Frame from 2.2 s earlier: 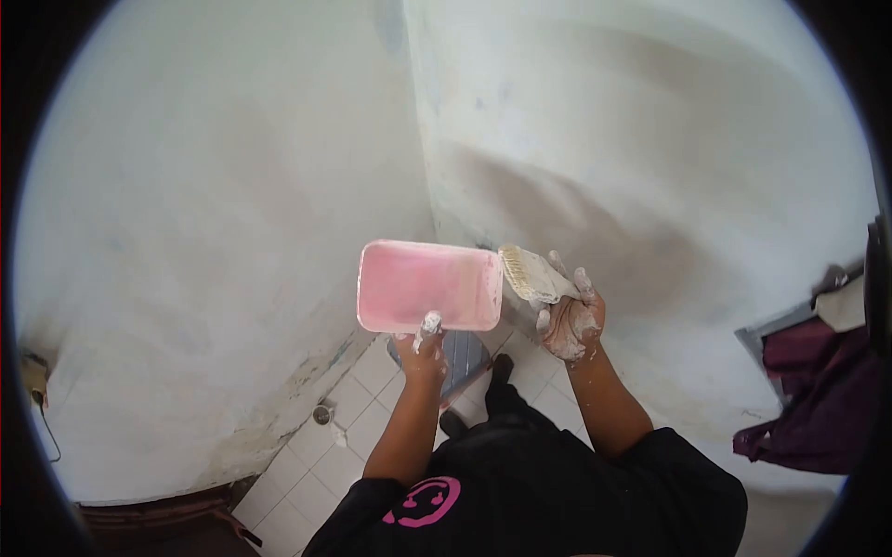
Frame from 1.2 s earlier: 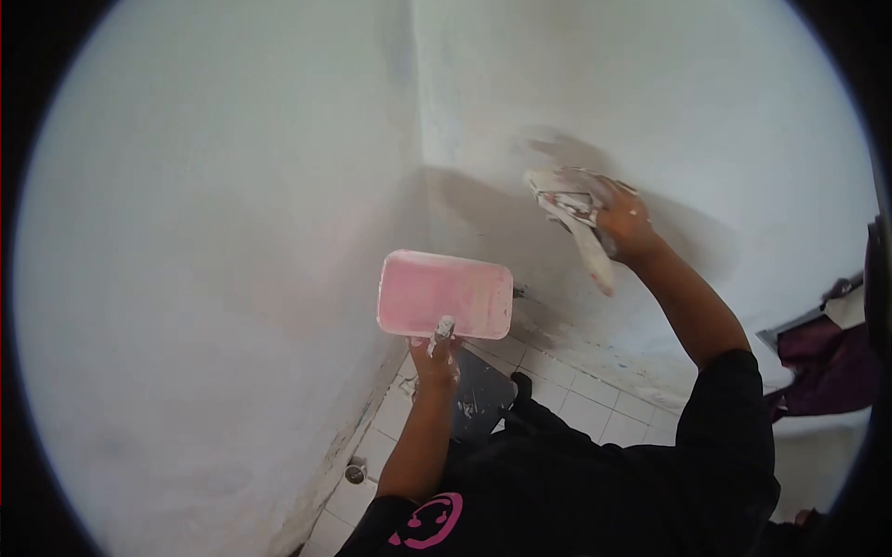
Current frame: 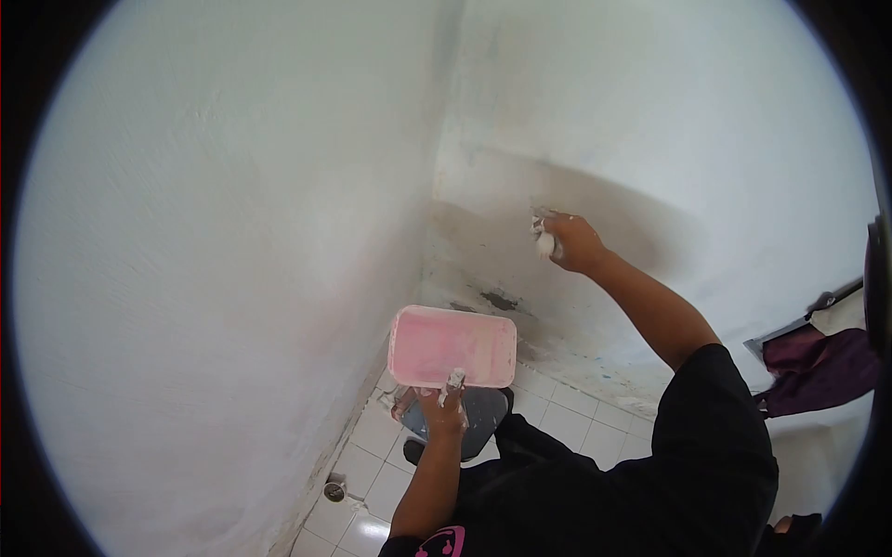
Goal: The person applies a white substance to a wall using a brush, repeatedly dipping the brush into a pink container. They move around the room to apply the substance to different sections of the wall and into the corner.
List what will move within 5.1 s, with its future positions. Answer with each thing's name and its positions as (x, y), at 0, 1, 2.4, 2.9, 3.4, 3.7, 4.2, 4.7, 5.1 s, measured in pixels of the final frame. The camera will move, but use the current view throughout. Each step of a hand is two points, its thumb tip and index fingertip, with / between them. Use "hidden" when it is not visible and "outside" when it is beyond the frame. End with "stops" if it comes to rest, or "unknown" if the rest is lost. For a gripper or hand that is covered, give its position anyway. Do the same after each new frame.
pink plastic container: (453, 348) (443, 336) (478, 353) (502, 361) (528, 374) (523, 365) (538, 380) (561, 401) (574, 425)
wide white paintbrush: (544, 234) (520, 222) (791, 98) (762, 196) (840, 226) hidden hidden hidden hidden
left hand: (458, 374)/(437, 358) (450, 363)/(429, 351) (463, 384)/(462, 349) (474, 385)/(486, 351) (475, 392)/(514, 354) (474, 377)/(510, 346) (488, 406)/(522, 362) (508, 433)/(534, 383) (523, 471)/(543, 408)
right hand: (553, 237)/(541, 224) (524, 227)/(514, 219) (783, 110)/(774, 89) (772, 212)/(763, 191) (852, 241)/(846, 217) unknown

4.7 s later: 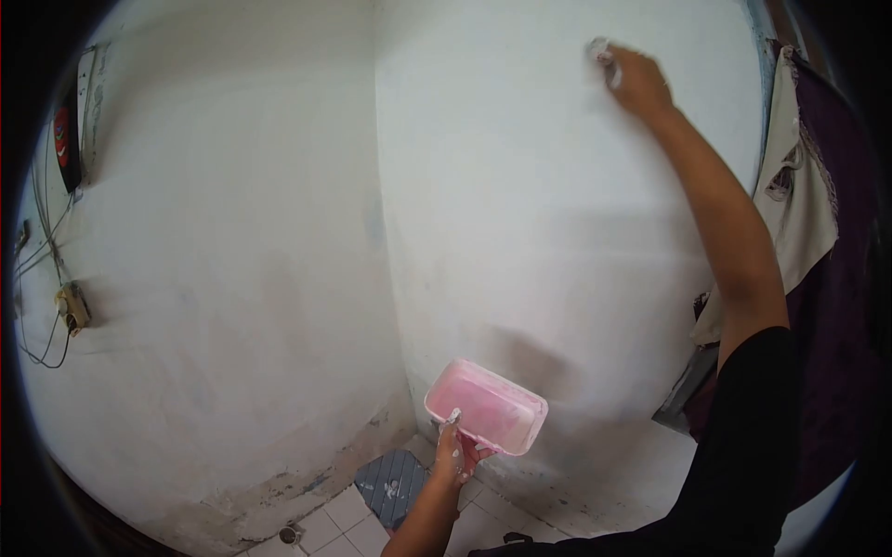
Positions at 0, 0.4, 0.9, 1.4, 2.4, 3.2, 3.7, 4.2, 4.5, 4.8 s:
pink plastic container: (486, 407) (495, 417) (532, 475) (523, 473) (507, 474) (494, 478) (495, 477) (496, 475) (488, 475) (498, 472)
wide white paintbrush: (604, 58) (614, 223) (618, 283) (629, 272) (553, 461) (549, 460) (525, 471) (507, 476) (534, 462) (503, 473)
left hand: (457, 412)/(476, 405) (463, 425)/(483, 417) (503, 488)/(517, 473) (501, 488)/(511, 471) (508, 498)/(488, 474) (503, 509)/(469, 486) (508, 510)/(479, 487) (508, 505)/(480, 479) (494, 505)/(463, 483) (507, 503)/(475, 482)
right hand: (608, 67)/(600, 51) (614, 249)/(608, 222) (624, 284)/(618, 274) (635, 288)/(628, 277) (551, 476)/(550, 467) (546, 474)/(544, 466) (514, 484)/(517, 471) (502, 490)/(498, 480) (529, 472)/(528, 465) (501, 489)/(498, 476)

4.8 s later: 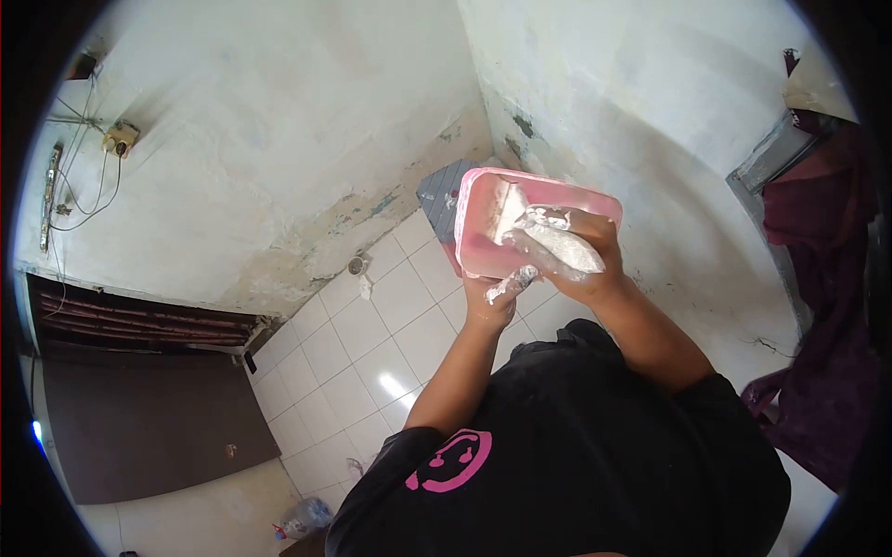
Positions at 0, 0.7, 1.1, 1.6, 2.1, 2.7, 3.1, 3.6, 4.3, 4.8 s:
pink plastic container: (534, 226) (522, 194) (587, 138) (597, 133) (587, 118) (558, 101) (530, 104) (544, 105) (542, 111) (538, 129)
wide white paintbrush: (532, 230) (635, 203) (731, 185) (690, 156) (663, 144) (608, 118) (570, 125) (546, 104) (548, 120) (652, 115)
left hand: (529, 272)/(504, 230) (518, 228)/(494, 200) (575, 170)/(556, 141) (569, 161)/(567, 128) (555, 147)/(563, 120) (552, 129)/(539, 97) (518, 128)/(505, 96) (521, 134)/(518, 94) (515, 125)/(501, 94) (501, 112)/(509, 105)
right hand: (525, 251)/(523, 232) (683, 200)/(660, 196) (761, 204)/(742, 188) (700, 175)/(700, 163) (670, 159)/(662, 156) (609, 129)/(606, 123) (563, 129)/(569, 128) (538, 108)/(537, 110) (544, 130)/(545, 127) (665, 139)/(657, 127)

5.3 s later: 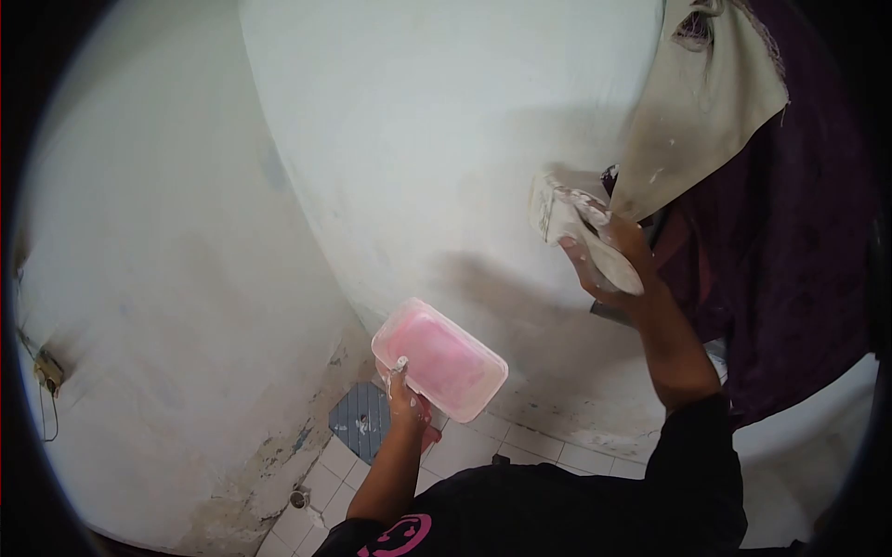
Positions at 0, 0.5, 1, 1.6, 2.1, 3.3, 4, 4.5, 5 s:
pink plastic container: (439, 359) (442, 364) (441, 365) (440, 363) (444, 360) (443, 365) (436, 382) (439, 393) (435, 386)
wide white paintbrush: (577, 230) (533, 181) (550, 166) (526, 176) (482, 50) (480, 52) (472, 61) (463, 127) (490, 238)
left hand: (405, 361)/(399, 339) (408, 367)/(395, 340) (409, 365)/(395, 343) (407, 369)/(395, 347) (409, 368)/(399, 350) (408, 371)/(392, 356) (410, 396)/(390, 392) (408, 404)/(389, 399) unknown
right hand: (567, 234)/(568, 195) (541, 185)/(538, 186) (556, 175)/(546, 163) (533, 185)/(522, 178) (497, 44)/(484, 35) (482, 57)/(482, 49) (469, 67)/(467, 60) (461, 132)/(461, 126) (489, 246)/(488, 246)

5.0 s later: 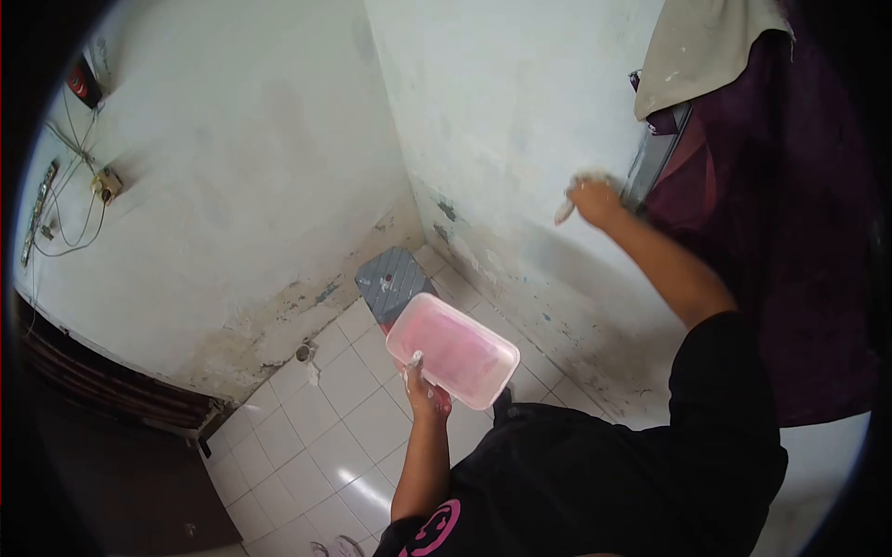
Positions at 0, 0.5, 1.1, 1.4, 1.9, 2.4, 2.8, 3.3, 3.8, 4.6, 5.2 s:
pink plastic container: (458, 338) (458, 327) (463, 270) (448, 252) (436, 245) (451, 233) (449, 236) (448, 247) (449, 250) (456, 253) (460, 254)
wide white paintbrush: (581, 192) (579, 289) (588, 208) (617, 155) (631, 145) (624, 128) (579, 187) (631, 72) (618, 76) (613, 108) (582, 125)
right hand: (576, 201)/(575, 199) (591, 274)/(581, 278) (579, 217)/(586, 211) (603, 166)/(611, 164) (614, 148)/(627, 143) (607, 126)/(617, 121) (572, 187)/(579, 184) (622, 66)/(627, 57) (617, 78)/(616, 69) (621, 100)/(609, 82) (586, 128)/(574, 111)

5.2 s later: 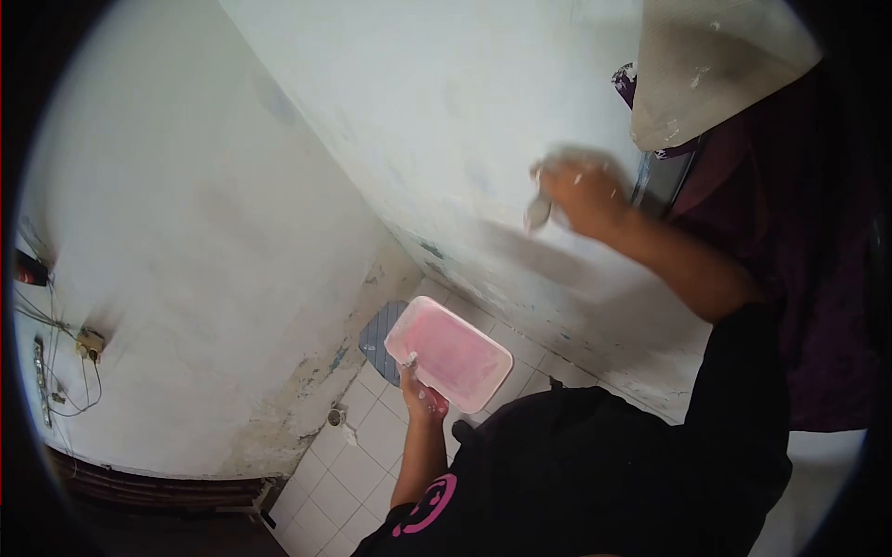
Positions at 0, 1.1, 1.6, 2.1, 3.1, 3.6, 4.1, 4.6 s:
wide white paintbrush: (549, 192) (546, 219) (553, 165) (554, 65) (517, 161) (530, 199) (515, 128) (512, 76)
left hand: (415, 358)/(417, 335) (419, 365)/(425, 342) (419, 367)/(422, 345) (422, 371)/(422, 352) (422, 376)/(416, 354) (426, 378)/(423, 353) (428, 381)/(427, 357) (428, 383)/(429, 358)
right hand: (554, 194)/(536, 176) (556, 228)/(543, 215) (556, 168)/(545, 156) (560, 73)/(549, 60) (530, 169)/(515, 166) (532, 197)/(524, 192) (518, 125)/(508, 114) (530, 77)/(508, 61)

